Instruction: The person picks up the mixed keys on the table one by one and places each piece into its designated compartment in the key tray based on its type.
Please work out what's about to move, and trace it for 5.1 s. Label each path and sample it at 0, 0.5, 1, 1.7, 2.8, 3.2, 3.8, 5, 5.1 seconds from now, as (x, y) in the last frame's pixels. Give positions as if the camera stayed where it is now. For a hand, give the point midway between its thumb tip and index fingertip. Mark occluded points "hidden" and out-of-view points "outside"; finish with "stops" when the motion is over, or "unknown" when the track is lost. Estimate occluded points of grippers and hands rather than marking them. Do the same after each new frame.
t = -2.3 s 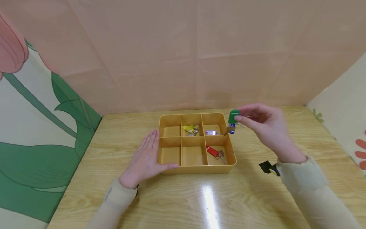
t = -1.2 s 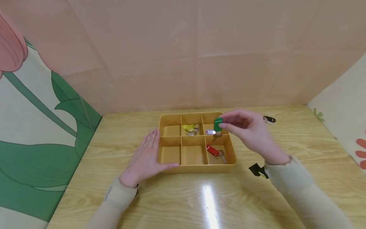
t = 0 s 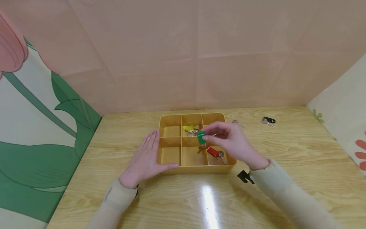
key with green tag: (201, 141) (199, 147) (197, 150) (195, 154) stops
right hand: (210, 137) (207, 142) (204, 146) (203, 142) (205, 140) (208, 138) (212, 137) (226, 133) (227, 133)

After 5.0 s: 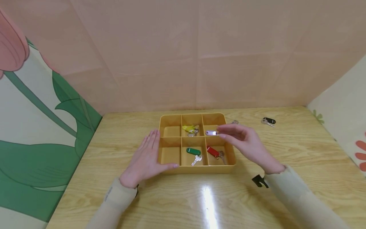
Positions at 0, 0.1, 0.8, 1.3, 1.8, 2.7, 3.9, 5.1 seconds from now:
right hand: (227, 133) (228, 133) (237, 131) (244, 129) (251, 129) (269, 124) (281, 113) (280, 111)

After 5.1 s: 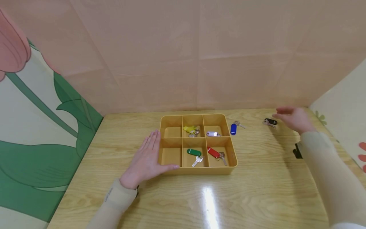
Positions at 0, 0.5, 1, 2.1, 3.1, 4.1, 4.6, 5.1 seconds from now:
key with black tag: (271, 122) (271, 122) (270, 122) (269, 122) (271, 121) (274, 117) (274, 112) (271, 112)
right hand: (281, 112) (281, 115) (280, 119) (278, 122) (283, 119) (286, 115) (286, 111) (283, 111)

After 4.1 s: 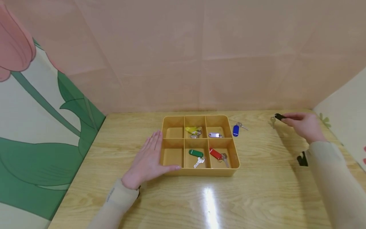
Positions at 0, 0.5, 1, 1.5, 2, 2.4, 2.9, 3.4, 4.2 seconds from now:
key with black tag: (277, 118) (277, 114) (274, 114) (269, 112) (263, 111) (259, 111) (249, 108) (242, 110) hidden
right hand: (289, 117) (289, 113) (287, 113) (283, 110) (276, 109) (272, 109) (262, 106) (257, 108) unknown

